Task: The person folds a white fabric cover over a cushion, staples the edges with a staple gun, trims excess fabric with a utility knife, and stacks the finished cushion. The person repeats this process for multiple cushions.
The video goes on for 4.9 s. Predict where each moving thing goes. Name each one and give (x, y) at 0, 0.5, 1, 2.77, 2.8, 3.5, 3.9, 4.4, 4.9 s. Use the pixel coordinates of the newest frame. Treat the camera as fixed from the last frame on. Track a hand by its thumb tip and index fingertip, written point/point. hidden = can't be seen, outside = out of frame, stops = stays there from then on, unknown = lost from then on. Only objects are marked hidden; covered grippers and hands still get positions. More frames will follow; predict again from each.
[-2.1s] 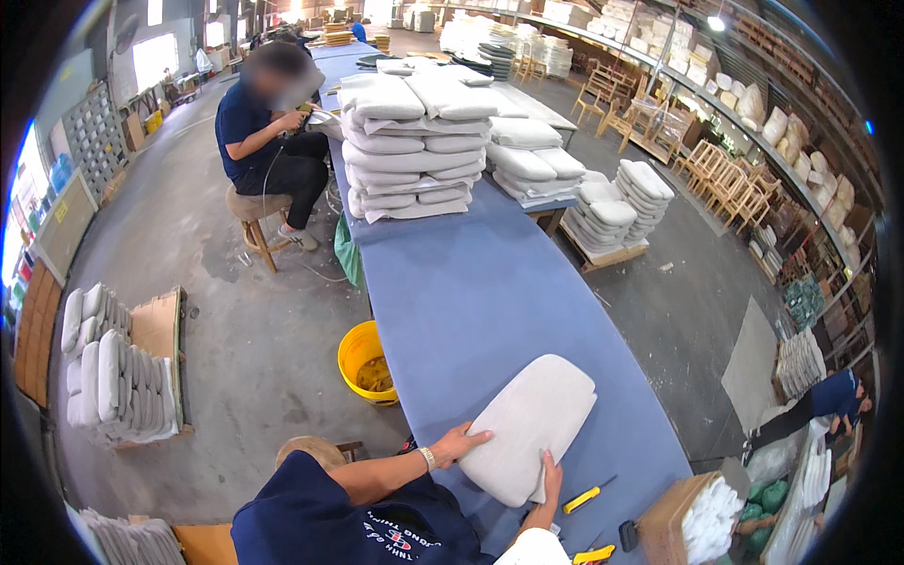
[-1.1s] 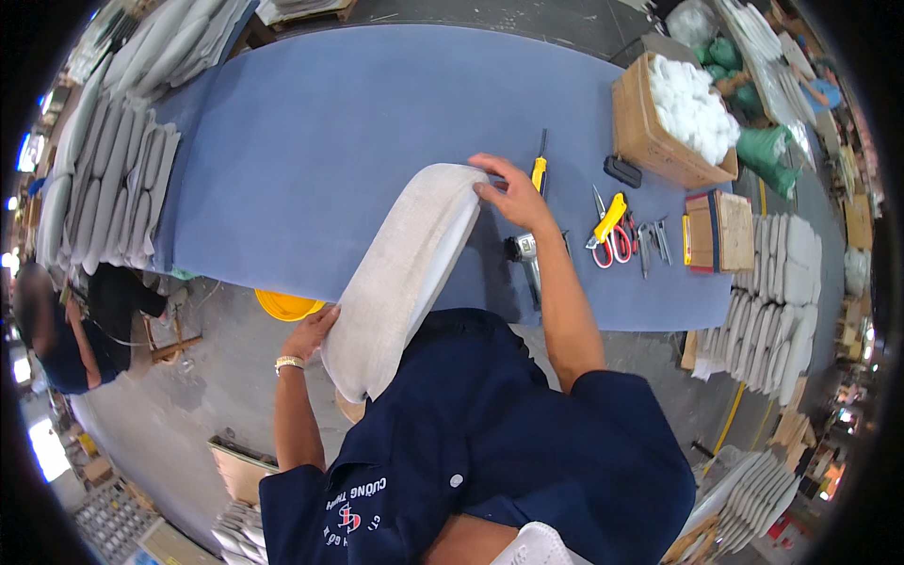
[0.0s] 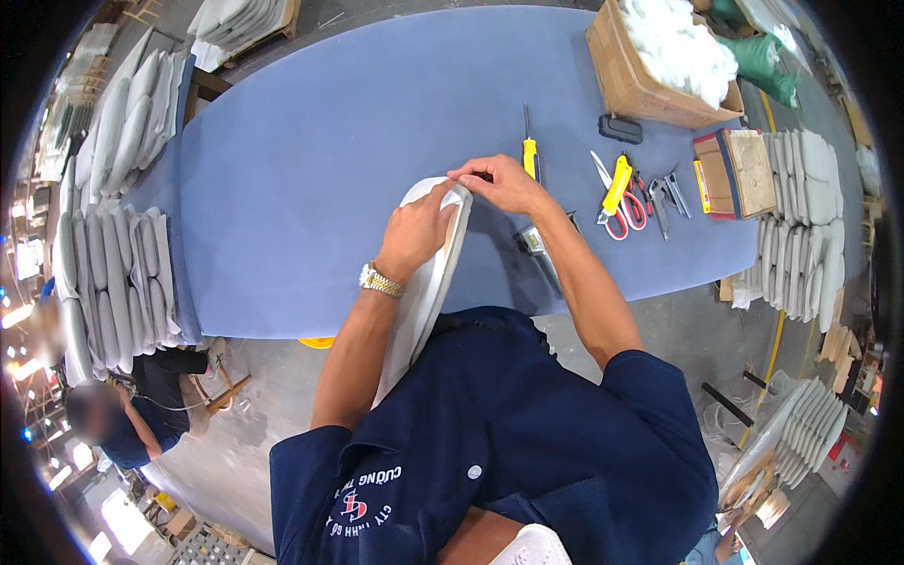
light grey cushion with fitted cover: (424, 287) (419, 282) (431, 290) (409, 280) (407, 285) (398, 285) (412, 266) stops
left hand: (454, 208)/(448, 183) (443, 179)/(432, 160) (450, 187)/(438, 165) (302, 296)/(328, 284) (302, 298)/(328, 286) (289, 303)/(317, 287) (297, 313)/(323, 301) (296, 324)/(320, 305) (296, 324)/(319, 305)
right hand: (460, 179)/(451, 177) (450, 179)/(446, 166) (457, 180)/(457, 172) (324, 285)/(331, 276) (323, 287)/(331, 277) (317, 305)/(315, 295) (316, 313)/(313, 307) (322, 319)/(313, 314) (313, 316)/(312, 314)

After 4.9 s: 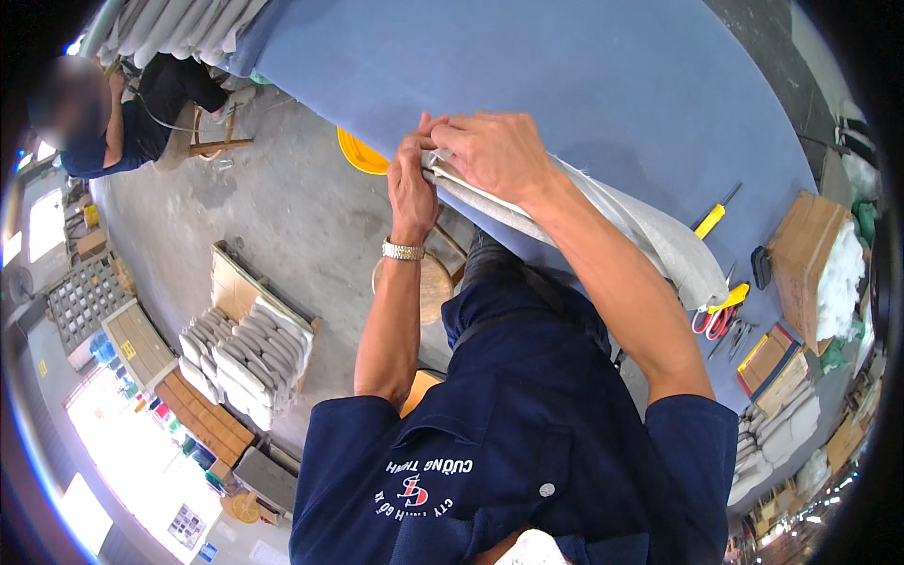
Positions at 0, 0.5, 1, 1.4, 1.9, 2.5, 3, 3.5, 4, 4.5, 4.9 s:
light grey cushion with fitted cover: (593, 212) (599, 207) (594, 211) (588, 221) (591, 221) (592, 201) (580, 202) (555, 196) (582, 149) hidden hidden
left hand: (407, 139)/(446, 142) (411, 133)/(449, 140) (432, 139)/(442, 141) (424, 147)/(441, 146) (420, 154)/(438, 145) (408, 139)/(449, 143) (420, 149)/(457, 148) (448, 151)/(446, 135) (410, 124)/(441, 121) unknown
right hand: (444, 151)/(443, 146) (445, 148)/(445, 150) (451, 155)/(447, 136) (442, 156)/(452, 150) (437, 167)/(446, 157) (454, 160)/(451, 148) (723, 229)/(717, 228) (656, 256)/(675, 243) (774, 225)/(776, 193) outside (471, 129)/(487, 117)

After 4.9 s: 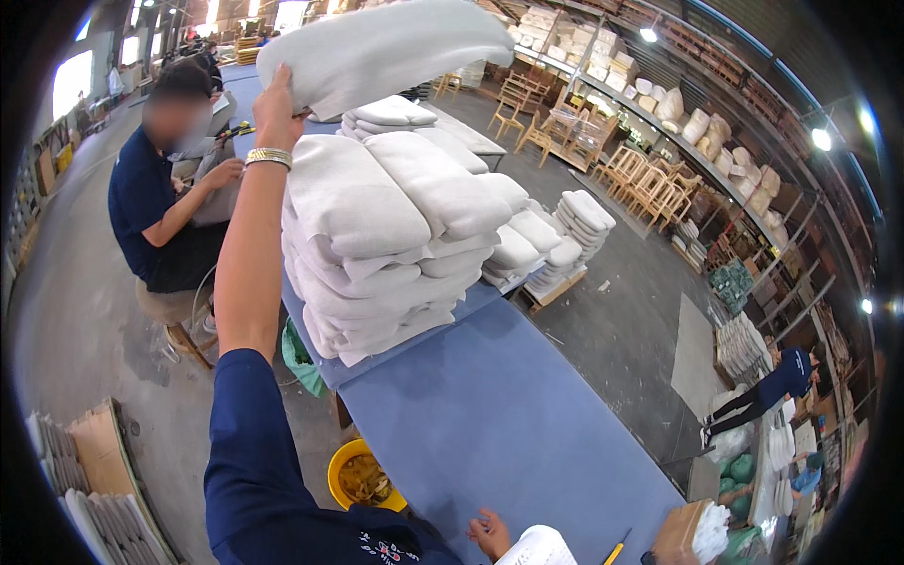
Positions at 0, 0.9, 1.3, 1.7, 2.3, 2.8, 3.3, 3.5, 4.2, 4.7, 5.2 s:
light grey cushion with fitted cover: (384, 51) (377, 147) (389, 149) (389, 149) hidden hidden hidden hidden hidden hidden hidden
light grey cushion with loose fabric edges: (496, 197) (496, 197) (496, 197) (477, 194) (474, 184) (513, 194) (577, 437) (571, 472) (612, 522) (597, 510) (589, 504)
left hand: (286, 61)/(288, 73) (320, 123)/(301, 103) (560, 290)/(567, 275) (465, 208)/(448, 206) (423, 190)/(419, 192) (521, 196)/(503, 179) (622, 368)/(621, 355) (627, 412)/(634, 403) (687, 490)/(669, 484) (687, 454)/(664, 454) (682, 442)/(658, 444)
right hand: (474, 517)/(480, 508) (468, 516)/(474, 511) (514, 472)/(527, 464) (490, 481)/(508, 472) (486, 479)/(503, 469) (490, 464)/(510, 453) (495, 533)/(500, 531) outside outside outside outside

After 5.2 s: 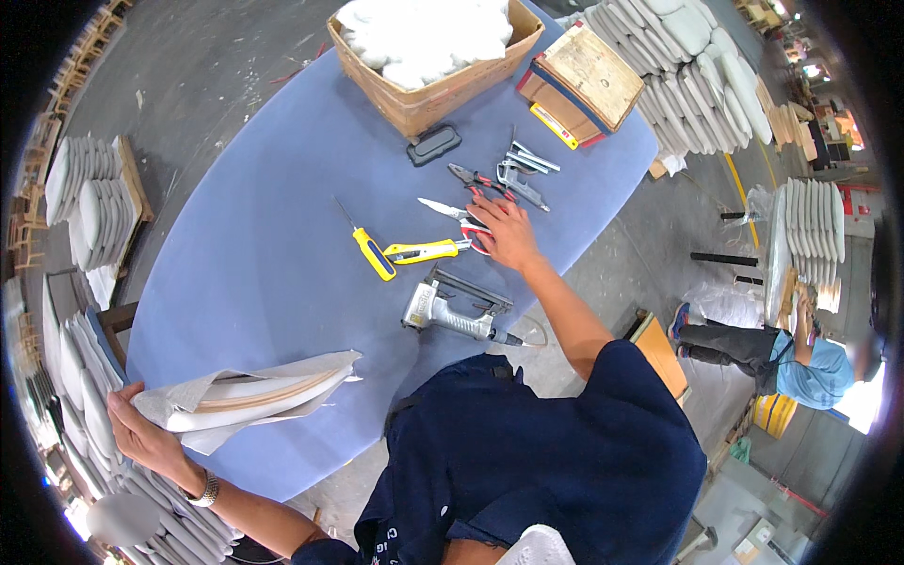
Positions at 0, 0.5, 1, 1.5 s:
light grey cushion with loose fabric edges: (247, 400) (247, 425) (252, 437) (232, 454)
yellow utility knife: (425, 251) (425, 251) (425, 251) (437, 203)
red and white handled scissors: (465, 222) (489, 172) (504, 197) (504, 197)
small black case: (434, 144) (434, 144) (474, 125) (489, 134)
left hand: (110, 399)/(133, 389) (144, 505)/(161, 480) (172, 532)/(184, 509) (198, 497)/(184, 489)
right hand: (478, 235)/(470, 207) (478, 187)/(480, 162) (456, 163)/(451, 141) (452, 203)/(450, 179)

